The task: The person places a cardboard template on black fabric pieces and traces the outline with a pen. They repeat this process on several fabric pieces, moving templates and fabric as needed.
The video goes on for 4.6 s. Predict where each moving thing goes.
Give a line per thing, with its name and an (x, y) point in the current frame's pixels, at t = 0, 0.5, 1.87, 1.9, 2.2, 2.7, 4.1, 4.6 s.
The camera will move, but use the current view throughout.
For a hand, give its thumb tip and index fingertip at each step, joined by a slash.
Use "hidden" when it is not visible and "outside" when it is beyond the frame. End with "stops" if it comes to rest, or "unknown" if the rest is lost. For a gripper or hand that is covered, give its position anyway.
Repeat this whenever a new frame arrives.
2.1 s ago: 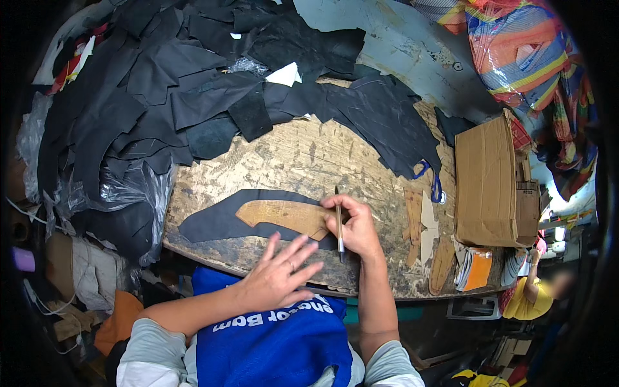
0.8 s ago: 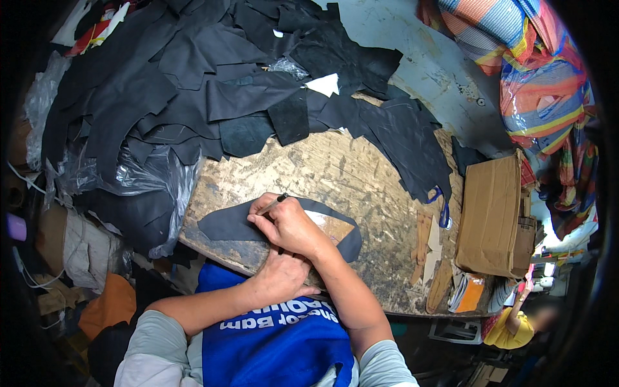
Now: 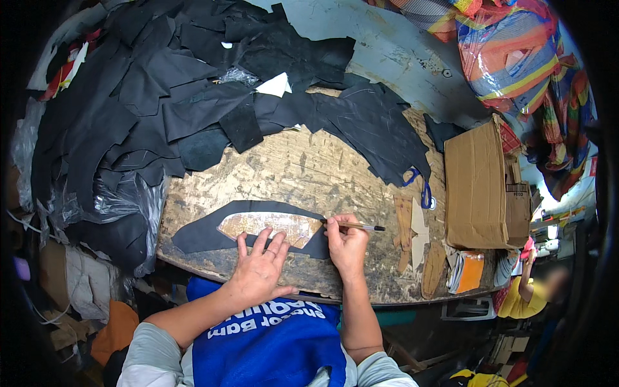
ballpoint pen: (354, 225) (318, 255) (337, 234) (330, 231) (320, 227) (319, 214) (295, 276) (449, 289)
curved cardboard template: (271, 224) (272, 224) (282, 271) (285, 273) (283, 272) (282, 272) (274, 270) (452, 263)
oblong black fabric piece: (222, 223) (222, 223) (222, 223) (222, 223) (222, 223) (222, 223) (222, 223) (266, 225)
left hand: (294, 289)/(284, 242) (290, 290)/(285, 244) (263, 269)/(268, 238) (267, 279)/(273, 253) (271, 278)/(270, 259) (268, 279)/(267, 261) (266, 276)/(264, 259) (212, 232)/(196, 195)
right hand: (330, 218)/(331, 222) (309, 245)/(312, 244) (311, 228)/(310, 227) (306, 224)/(304, 223) (297, 221)/(298, 220) (292, 213)/(297, 216) (291, 281)/(293, 263) (441, 288)/(459, 286)

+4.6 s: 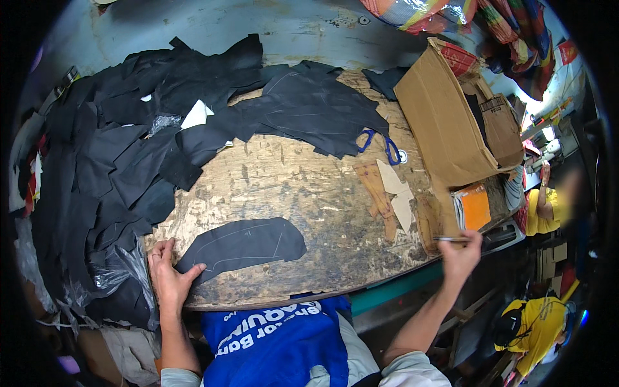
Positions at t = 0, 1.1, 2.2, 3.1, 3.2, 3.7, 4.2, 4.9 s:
ballpoint pen: (453, 239) (301, 228) (344, 220) (387, 212) (393, 203) (388, 215) stops
curved cardboard template: (445, 211) (430, 224) stops
oblong black fabric piece: (242, 244) (233, 234) (264, 223) (304, 125) stops
dark fabric piece with green suede back: (142, 166) (142, 166) (142, 166) (142, 166) (144, 165) (127, 120) (110, 121) (127, 135)
squarish black fabric piece: (157, 201) (157, 201) (157, 201) (157, 201) (157, 201) (157, 201) (157, 201) (148, 188)
left hand: (198, 268)/(171, 242) (186, 244)/(185, 230) (203, 246)/(196, 209) (178, 201)/(161, 179) (170, 191)/(149, 165) (128, 138)/(132, 139) (73, 99)/(98, 82) (157, 174)/(120, 152)
right hand: (444, 240)/(463, 232) (277, 227)/(289, 217) (323, 204)/(333, 198) (386, 204)/(397, 202) (389, 198)/(401, 196) (384, 208)/(396, 206) stops

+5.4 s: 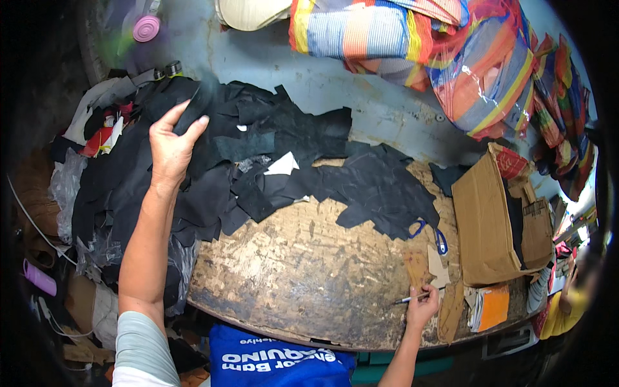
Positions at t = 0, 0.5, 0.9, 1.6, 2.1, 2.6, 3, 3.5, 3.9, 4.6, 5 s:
ballpoint pen: (416, 297) (415, 296) (364, 287) (393, 298) (383, 322) (422, 328) (395, 326) (332, 266) (302, 292) (296, 297) (297, 299)
squarish black fabric piece: (198, 108) (317, 273) (323, 278) (317, 260) (344, 296) (397, 303) (405, 301) stops
long L-shaped black fabric piece: hidden hidden hidden hidden hidden (245, 188) (258, 182) (276, 184) (251, 243) (266, 262) (254, 254)
white fabric scrap: (282, 165) (282, 165) (282, 165) (282, 165) (282, 165) (282, 165) (282, 165) (304, 264) (300, 220) (297, 207) (156, 124)
left hand: (206, 120)/(202, 103) (276, 275)/(263, 249) (300, 269)/(295, 261) (276, 260)/(282, 247) (297, 272)/(286, 241) (238, 171)/(231, 159) (250, 171)/(254, 165) (223, 172)/(245, 161) (208, 211)/(211, 202) (285, 203)/(284, 194) (111, 111)/(113, 106)
right hand: (412, 288)/(423, 287) (407, 287)/(424, 286) (347, 276)/(368, 268) (373, 275)/(382, 271) (372, 304)/(383, 298) (417, 313)/(430, 306) (383, 317)/(398, 305) (298, 268)/(327, 233) (275, 292)/(295, 266) (278, 295)/(293, 284) (280, 295)/(292, 281)

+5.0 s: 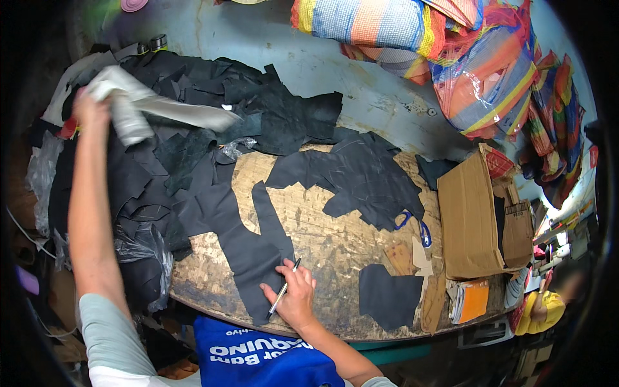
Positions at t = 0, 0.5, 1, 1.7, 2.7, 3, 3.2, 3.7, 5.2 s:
ballpoint pen: (283, 289) (284, 284) (303, 260) (303, 261) (305, 263) (305, 263) (306, 263) (305, 263) (407, 268)
long L-shaped black fabric piece: (237, 242) (237, 242) (242, 231) (242, 232) (242, 229) (240, 230) (242, 231) (241, 233) (266, 258)
crumpled clear plastic scrap: (236, 147) (236, 147) (236, 147) (233, 99) hidden hidden hidden hidden hidden
angular cardboard template: (399, 257) (399, 257) (399, 257) (399, 257) (399, 257) (399, 257) (399, 257) (399, 257) (403, 239)
small black fabric scrap: hidden hidden hidden hidden (195, 150) (197, 94) (204, 87) hidden hidden
left hand: (90, 88)/(92, 82) (152, 332)/(158, 333) (180, 351)/(187, 354) (224, 92)/(230, 98) (224, 184)/(223, 146) (179, 96)/(177, 81) (218, 124)/(220, 112) (206, 141)/(203, 144) (273, 274)/(285, 235)
right hand: (265, 285)/(278, 271) (270, 277)/(280, 269) (293, 251)/(298, 247) (290, 252)/(296, 250) (291, 252)/(296, 250) (290, 253)/(297, 250) (290, 254)/(297, 251) (291, 253)/(296, 250) (407, 246)/(407, 244)

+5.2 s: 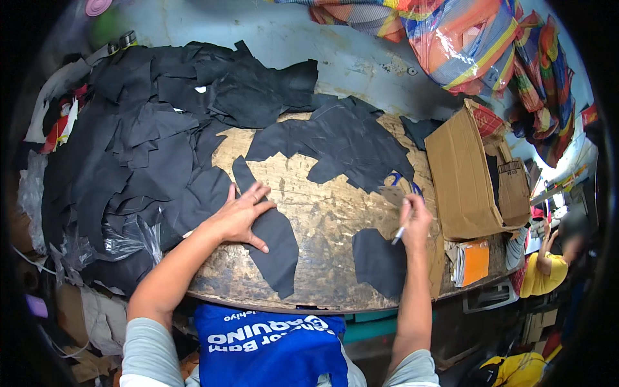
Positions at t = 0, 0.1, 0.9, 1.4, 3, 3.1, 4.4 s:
ballpoint pen: (402, 228) (409, 229) (380, 264) (334, 279) (347, 282) stops
angular cardboard template: (395, 198) (398, 196) (358, 239) (305, 242) stops
narrow black fabric strip: (244, 176) (244, 176) (244, 176) (276, 186) (251, 162) stops
left hand: (264, 248)/(272, 206) (268, 246)/(272, 205) (220, 270)/(206, 229) (274, 194)/(274, 175) (314, 294)/(314, 262) stops
right hand: (399, 205)/(400, 203) (413, 197)/(410, 199) (360, 238)/(369, 229) (312, 278)/(330, 264) (332, 273)/(341, 262) (333, 273)/(341, 262) (335, 268)/(341, 258)

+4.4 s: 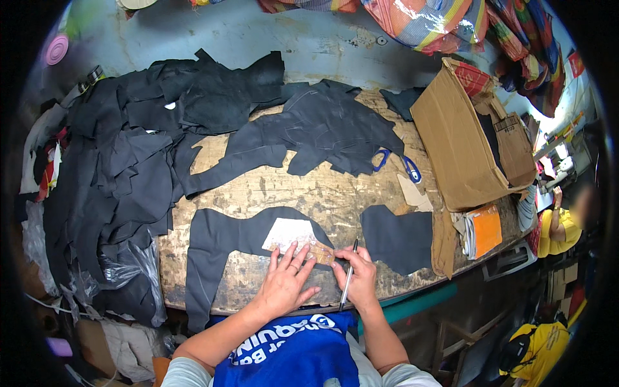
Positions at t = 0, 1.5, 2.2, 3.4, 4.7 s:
ballpoint pen: (348, 275) (293, 226) (302, 210) (317, 243) (332, 218)
angular cardboard template: (296, 240) (290, 231) (283, 235) (296, 230) (292, 294)
left hand: (318, 290)/(313, 259) (320, 291)/(316, 259) (328, 292)/(323, 255) (277, 234)/(290, 206) (296, 321)/(295, 288)
right hand: (334, 264)/(338, 253) (270, 242)/(274, 239) (286, 212)/(288, 211) (290, 248)/(292, 244) (306, 220)/(309, 220)

